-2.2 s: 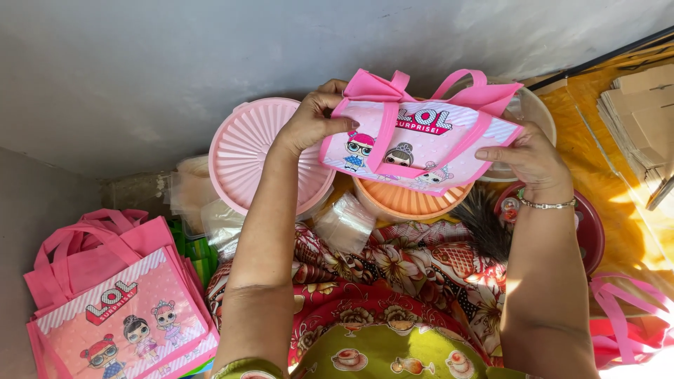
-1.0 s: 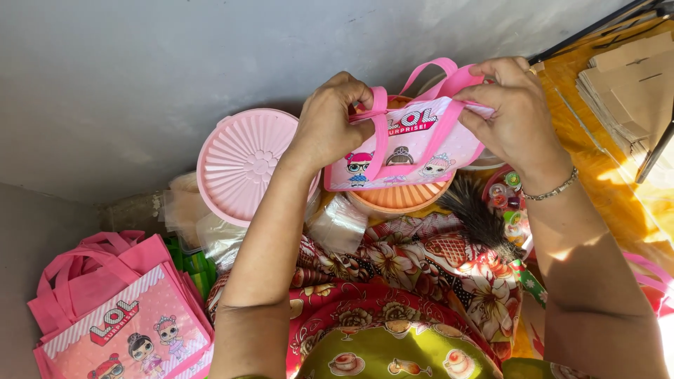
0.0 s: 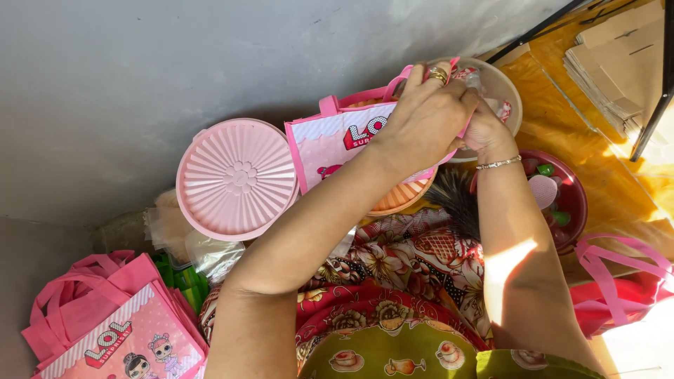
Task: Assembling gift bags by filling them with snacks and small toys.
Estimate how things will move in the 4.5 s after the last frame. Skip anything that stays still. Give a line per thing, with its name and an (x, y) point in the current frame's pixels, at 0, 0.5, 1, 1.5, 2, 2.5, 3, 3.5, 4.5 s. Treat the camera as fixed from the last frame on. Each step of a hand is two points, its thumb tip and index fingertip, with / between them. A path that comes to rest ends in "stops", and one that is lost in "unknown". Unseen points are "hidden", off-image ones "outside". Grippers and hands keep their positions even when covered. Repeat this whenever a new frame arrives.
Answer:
pink LOL Surprise gift bag: (363, 142) (353, 154) (356, 160) (354, 159) (357, 158) (361, 154) (361, 138) (372, 148) (345, 162)
left hand: (456, 132)/(469, 97) (419, 113)/(431, 92) (412, 122)/(413, 119) (422, 125)/(429, 114) (428, 125)/(433, 65) (328, 113)/(271, 93) (309, 176)/(305, 165) (343, 198)/(326, 175) (318, 159)/(314, 152)
right hand: (455, 115)/(451, 102) (428, 125)/(425, 109) (455, 160)/(446, 141) (425, 179)/(423, 174) (434, 179)/(433, 172) (433, 133)/(434, 122) (428, 103)/(426, 90) (445, 78)/(449, 65) (319, 160)/(308, 139)

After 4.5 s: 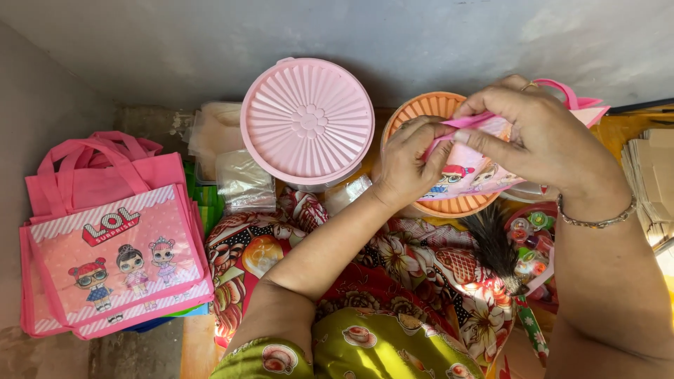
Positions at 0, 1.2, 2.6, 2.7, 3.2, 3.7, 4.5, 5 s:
round container with pink lid: (307, 121) (307, 121) (307, 121) (307, 121) (307, 121) (313, 116) (321, 135) (329, 139)
stack of small clear plastic bags: (349, 196) (349, 196) (366, 204) (370, 205) (395, 225) stops
left hand: (450, 141)/(450, 132) (422, 171)/(395, 133) (371, 206)/(330, 186) (367, 208)/(340, 198) (380, 222)/(370, 219) (299, 178)/(293, 179) (309, 188)/(271, 187) (453, 161)/(449, 133)
right hand: (466, 142)/(464, 116) (480, 108)/(483, 95) (472, 117)/(473, 104) (471, 118)/(471, 103) (458, 118)/(460, 106) (460, 121)/(462, 110) (472, 102)/(474, 86) (479, 120)/(477, 107)

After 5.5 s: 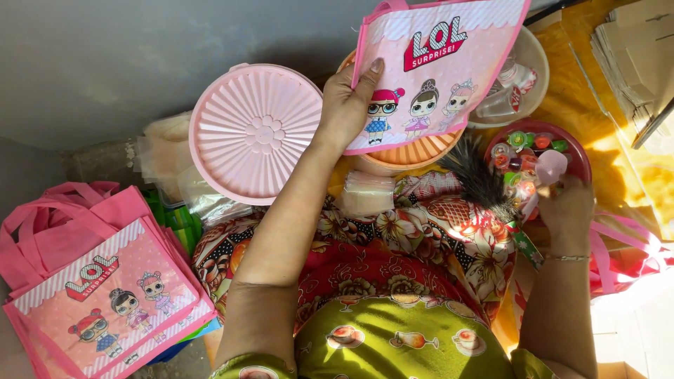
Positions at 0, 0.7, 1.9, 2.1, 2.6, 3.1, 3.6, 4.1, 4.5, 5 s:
pink LOL Surprise gift bag: (432, 76) (417, 86) (401, 87) (387, 85) (393, 76) (396, 78) (395, 94) (406, 87) (411, 87) (447, 65)
dark feather duster: (484, 184) (494, 186) (496, 85) (435, 106) (451, 95) (451, 97) (439, 110) (513, 127) (511, 131) (528, 141)
left hand: (376, 67)/(386, 81) (380, 95)/(381, 86) (341, 69)/(353, 69) (320, 69)/(350, 63) (319, 72)/(345, 64) (329, 62)/(342, 61) (349, 84)/(345, 53) (421, 42)/(376, 35) (404, 42)/(418, 35) (468, 20)/(460, 22)
right hand: (541, 186)/(561, 178) (512, 246)/(507, 228) (483, 196)/(479, 177) (458, 210)/(459, 189) (458, 208)/(461, 190) (460, 205)/(459, 186) (453, 213)/(454, 192) (475, 225)/(475, 207) (476, 226)/(475, 209) (486, 230)/(484, 210)

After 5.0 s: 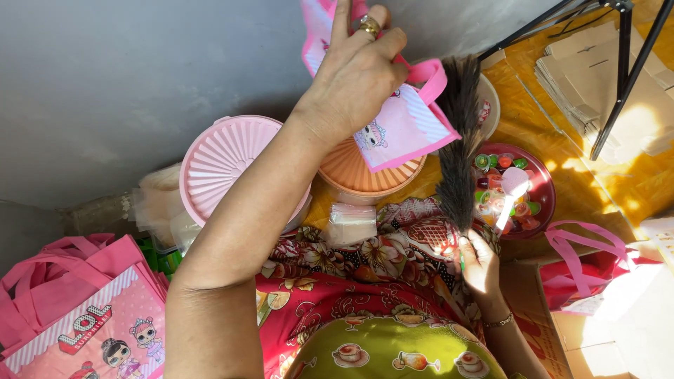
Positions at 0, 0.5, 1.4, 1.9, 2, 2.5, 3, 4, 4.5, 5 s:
pink LOL Surprise gift bag: (390, 105) (380, 95) (367, 94) (379, 100) (379, 100) (365, 101) (368, 91) (343, 103) stops
dark feather duster: (458, 158) (441, 153) (427, 113) (503, 133) (482, 138) (426, 205) (413, 193) (384, 123) (398, 128) (399, 109)
left hand: (399, 71)/(394, 72) (410, 148)/(354, 103) (385, 151)/(363, 117) (383, 158)/(375, 123) (374, 156)/(373, 130) (348, 128)/(352, 160) (359, 147)/(359, 139) (385, 156)/(349, 121) (393, 131)/(363, 109) (355, 129)/(357, 115)
right hand: (462, 244)/(457, 226) (463, 236)/(456, 226) (461, 222)/(451, 204) (498, 249)/(497, 227) (506, 250)/(509, 242) (482, 290)/(473, 273) (478, 263)/(483, 277) (411, 217)/(401, 199) (420, 221)/(407, 221) (414, 198)/(406, 186)

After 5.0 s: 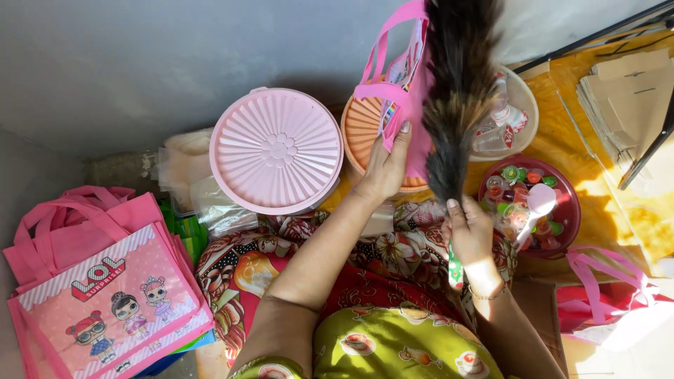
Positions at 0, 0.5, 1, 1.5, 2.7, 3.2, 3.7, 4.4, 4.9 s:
pink LOL Surprise gift bag: (409, 95) (398, 102) (418, 97) (412, 95) (416, 88) (419, 96) (406, 98) (413, 94) (418, 106)
dark feather duster: (455, 111) (432, 97) (460, 139) (447, 117) (510, 165) (584, 140) (571, 175) (508, 191) (546, 172)
left hand: (414, 125)/(414, 110) (401, 126)/(409, 122) (405, 124)/(403, 109) (422, 132)/(359, 93) (398, 51)/(403, 58) (462, 90)/(473, 40) (497, 70)/(510, 64) (487, 125)/(484, 126) (480, 137)/(476, 141)
right hand: (452, 205)/(445, 191) (445, 188)/(435, 178) (457, 199)/(448, 191) (452, 216)/(448, 198) (515, 264)/(518, 248) (598, 274)/(604, 258) (594, 281)/(601, 263) (566, 285)/(567, 287) (562, 260)/(563, 253)

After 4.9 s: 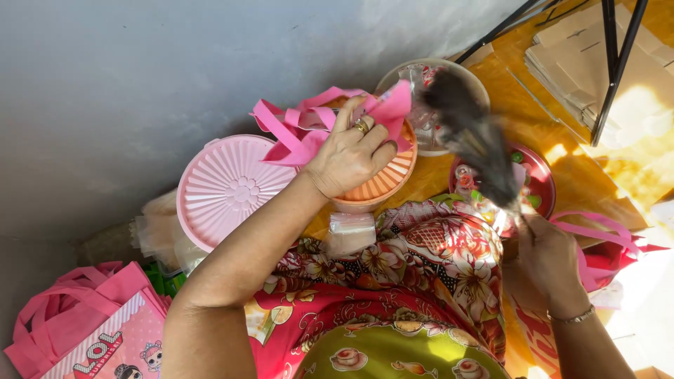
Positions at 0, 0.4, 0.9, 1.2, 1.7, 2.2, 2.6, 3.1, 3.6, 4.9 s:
pink LOL Surprise gift bag: (332, 126) (329, 127) (360, 121) (378, 105) (349, 116) (354, 127) (360, 122) (332, 146) (335, 116) (327, 118)
dark feather duster: (482, 147) (498, 148) (516, 148) (380, 170) (456, 112) (437, 128) (441, 151) (367, 114) (346, 203) (381, 76)
left hand: (386, 141)/(383, 145) (394, 123)/(403, 77) (358, 17)/(342, 13) (279, 159)/(243, 94) (312, 118)/(309, 133) (361, 183)/(329, 141) (338, 181)/(336, 151) (318, 147)/(313, 119) (327, 168)/(322, 165) (333, 141)/(298, 106)
right hand: (521, 226)/(521, 219) (526, 230)/(528, 215) (543, 249)/(539, 229) (444, 263)/(438, 248) (451, 222)/(445, 200) (444, 219)/(441, 198) (441, 220)/(441, 214) (363, 182)/(371, 171) (421, 246)/(414, 230) (385, 138)/(384, 137)

